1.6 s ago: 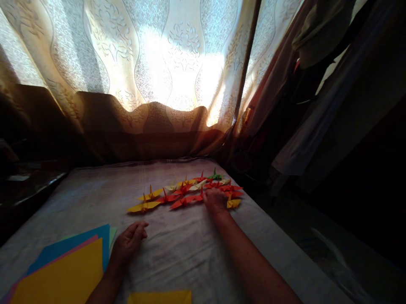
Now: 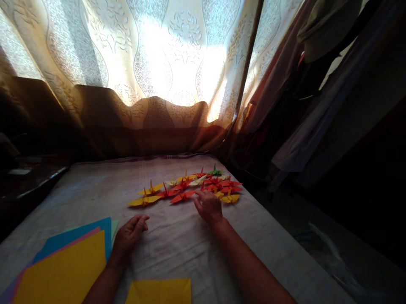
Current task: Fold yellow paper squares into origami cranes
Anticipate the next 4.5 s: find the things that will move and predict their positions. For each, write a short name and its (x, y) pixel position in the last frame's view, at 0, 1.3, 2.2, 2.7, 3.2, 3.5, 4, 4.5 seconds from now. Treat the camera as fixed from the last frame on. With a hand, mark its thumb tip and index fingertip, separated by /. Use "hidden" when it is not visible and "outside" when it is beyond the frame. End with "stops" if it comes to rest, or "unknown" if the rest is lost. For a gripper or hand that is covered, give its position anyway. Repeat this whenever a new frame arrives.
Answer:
partly folded yellow paper: (159, 292) (159, 292) outside (182, 267) (181, 263) (182, 261) (178, 262) (180, 265)
left hand: (146, 217)/(148, 220) (147, 217)/(150, 220) outside/(143, 280) outside/(138, 283) outside/(142, 302) (158, 295)/(155, 278) (149, 291)/(153, 270) outside/(186, 296)
right hand: (196, 197)/(195, 193) (200, 225)/(198, 231) (185, 291)/(186, 284) (192, 244)/(190, 233) (205, 236)/(200, 233) (198, 242)/(194, 240) (195, 248)/(193, 232) (201, 254)/(189, 240)

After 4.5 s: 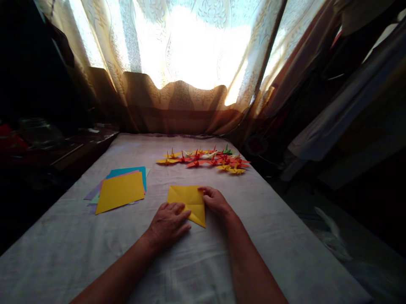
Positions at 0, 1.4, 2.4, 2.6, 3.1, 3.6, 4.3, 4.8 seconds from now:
partly folded yellow paper: (189, 202) (180, 199) (179, 200) (179, 199) (179, 197) stops
left hand: (189, 224)/(191, 213) (170, 219)/(176, 210) (172, 220)/(179, 213) (173, 219)/(180, 213) (174, 222)/(183, 211) (176, 225)/(183, 212) (176, 227)/(184, 213) (168, 234)/(179, 222)
right hand: (204, 197)/(197, 188) (189, 196)/(191, 199) (186, 195)/(188, 197) (186, 195)/(188, 197) (186, 194)/(187, 196) (186, 194)/(187, 195) (192, 196)/(194, 192) (193, 194)/(195, 191)

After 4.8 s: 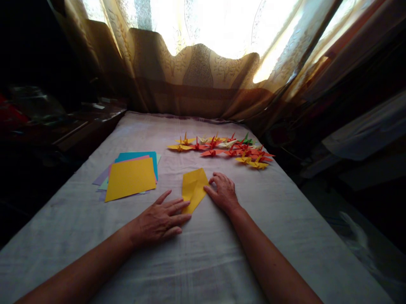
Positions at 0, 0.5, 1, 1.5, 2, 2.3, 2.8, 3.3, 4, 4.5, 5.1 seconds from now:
partly folded yellow paper: (193, 187) (194, 190) (194, 189) (194, 188) (191, 189) (191, 190) (190, 192) (190, 190) (194, 190) (192, 191) (183, 189)
left hand: (182, 232)/(192, 219) (177, 222)/(188, 214) (180, 228)/(189, 221) (180, 238)/(191, 221) (179, 240)/(191, 220) (177, 240)/(187, 226) (176, 234)/(182, 227) (176, 232)/(180, 230) (177, 227)/(178, 228) (186, 190)/(191, 175) (175, 208)/(175, 210)
right hand: (206, 187)/(209, 184) (207, 186)/(209, 185) (207, 186)/(210, 185) (207, 185)/(209, 185) (193, 203)/(188, 188) (193, 203)/(188, 187) (186, 211)/(188, 186) (182, 212)/(188, 186) (197, 205)/(192, 197) (193, 211)/(193, 205) (201, 203)/(201, 192)

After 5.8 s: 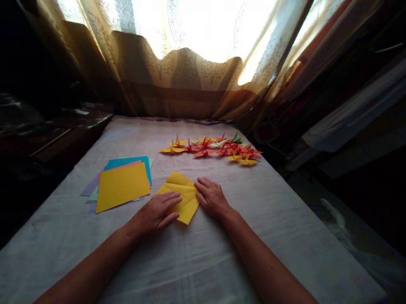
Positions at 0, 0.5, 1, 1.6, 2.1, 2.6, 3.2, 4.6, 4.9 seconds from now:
partly folded yellow paper: (181, 195) (185, 191) (185, 193) (186, 189) stops
left hand: (177, 216)/(181, 202) (180, 213)/(182, 198) (174, 221)/(181, 201) (174, 199)/(175, 193) (186, 215)/(192, 206) stops
right hand: (198, 194)/(193, 184) (202, 202)/(196, 193) (202, 205)/(198, 206) (204, 204)/(205, 208) (204, 201)/(205, 206) (208, 203)/(206, 206) (208, 203)/(207, 206) (200, 204)/(205, 204) (211, 204)/(211, 206)

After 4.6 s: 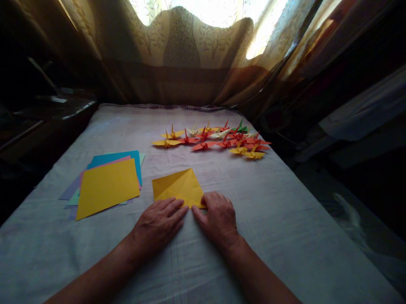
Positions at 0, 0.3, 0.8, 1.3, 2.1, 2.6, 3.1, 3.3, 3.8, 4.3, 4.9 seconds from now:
partly folded yellow paper: (180, 187) (180, 188) (180, 187) (179, 190) (180, 189) (190, 186) (192, 185) (190, 188) (183, 197) (183, 194) (181, 194)
left hand: (181, 220)/(187, 209) (181, 220)/(187, 210) (185, 221)/(192, 209) (164, 227)/(173, 210) (180, 217)/(182, 202) (188, 210)/(189, 195) (195, 213)/(189, 204) (188, 213)/(182, 207) (165, 217)/(165, 208) (164, 219)/(165, 217) (164, 218)/(168, 216)
right hand: (197, 205)/(202, 206) (209, 205)/(209, 208) (202, 204)/(208, 207) (204, 203)/(208, 208) (206, 203)/(202, 199) (211, 206)/(202, 200) (204, 194)/(203, 194) (201, 204)/(200, 205) (204, 215)/(195, 214) (200, 197)/(204, 202) (194, 192)/(200, 196)

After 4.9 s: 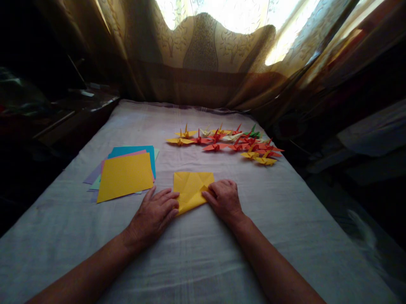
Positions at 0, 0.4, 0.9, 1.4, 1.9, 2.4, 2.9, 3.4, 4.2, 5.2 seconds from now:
left hand: (175, 211)/(178, 209) (175, 214)/(183, 209) (165, 214)/(186, 208) (174, 218)/(185, 214) (176, 220)/(185, 214) (179, 220)/(188, 215) (176, 220)/(188, 215) (190, 227)/(195, 212) (162, 215)/(166, 214) (186, 206)/(188, 199)
right hand: (204, 190)/(209, 195) (203, 190)/(209, 195) (203, 190)/(209, 195) (204, 189)/(210, 195) (204, 189)/(209, 193) (200, 194)/(207, 193) (213, 190)/(219, 186) (212, 190)/(218, 187) (213, 190)/(218, 187) (205, 205)/(200, 202)

